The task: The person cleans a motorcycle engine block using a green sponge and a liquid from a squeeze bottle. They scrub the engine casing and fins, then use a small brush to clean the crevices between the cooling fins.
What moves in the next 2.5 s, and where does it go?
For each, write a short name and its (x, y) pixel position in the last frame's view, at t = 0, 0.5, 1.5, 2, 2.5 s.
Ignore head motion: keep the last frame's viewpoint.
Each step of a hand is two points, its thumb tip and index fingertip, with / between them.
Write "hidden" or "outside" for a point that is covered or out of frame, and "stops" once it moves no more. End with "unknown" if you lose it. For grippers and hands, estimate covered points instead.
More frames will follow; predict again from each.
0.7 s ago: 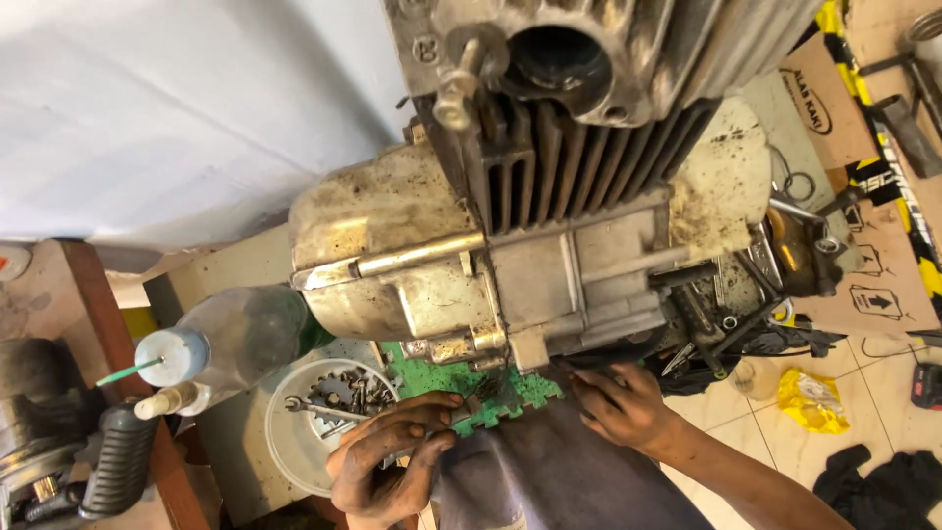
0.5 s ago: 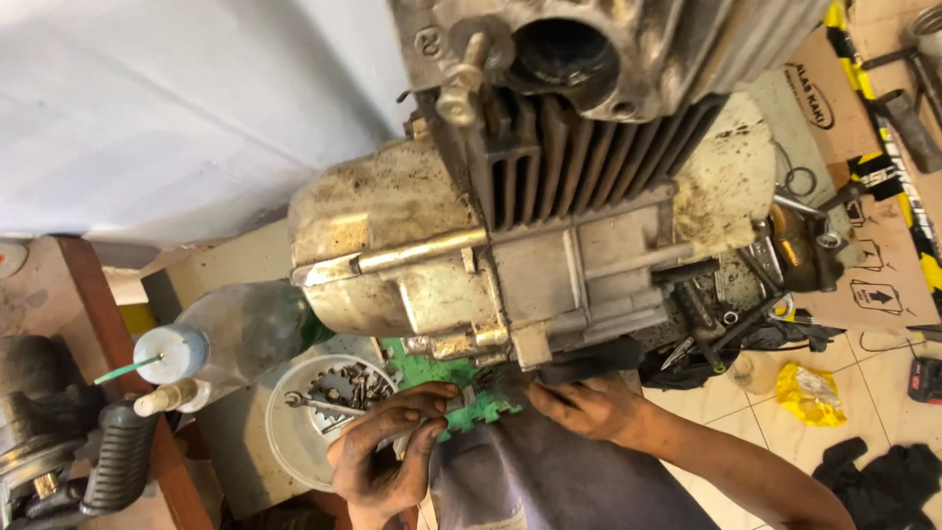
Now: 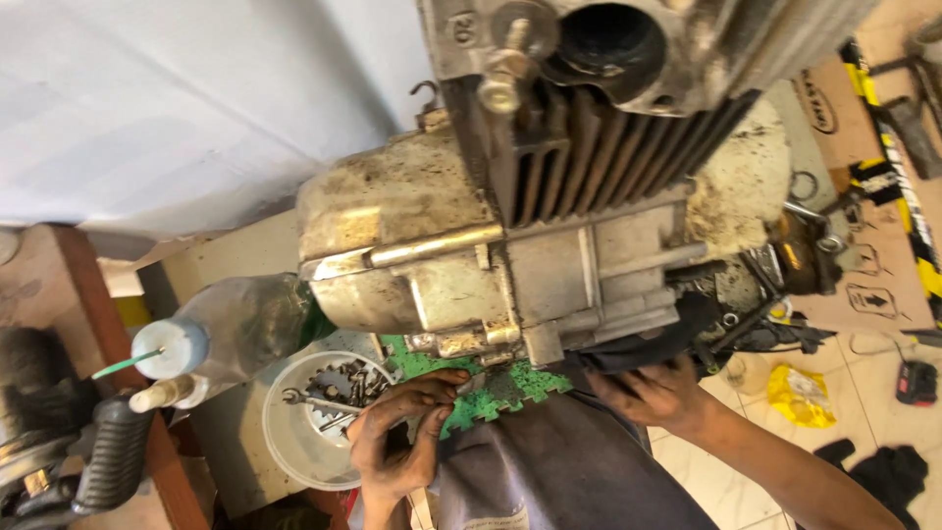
dark cloth rag: (648, 346) (624, 364) (620, 354) (623, 346) (629, 348)
small thin metal blade: (469, 386) (461, 390) (521, 381) hidden hidden
left hand: (445, 404)/(427, 396) (431, 410)/(417, 408) (496, 402)/(483, 409) (518, 405)/(498, 415) (504, 414)/(489, 428)
right hand: (592, 378)/(591, 373) (574, 395)/(570, 376) (587, 374)/(589, 377) (556, 396)/(568, 362) (577, 386)/(571, 363)

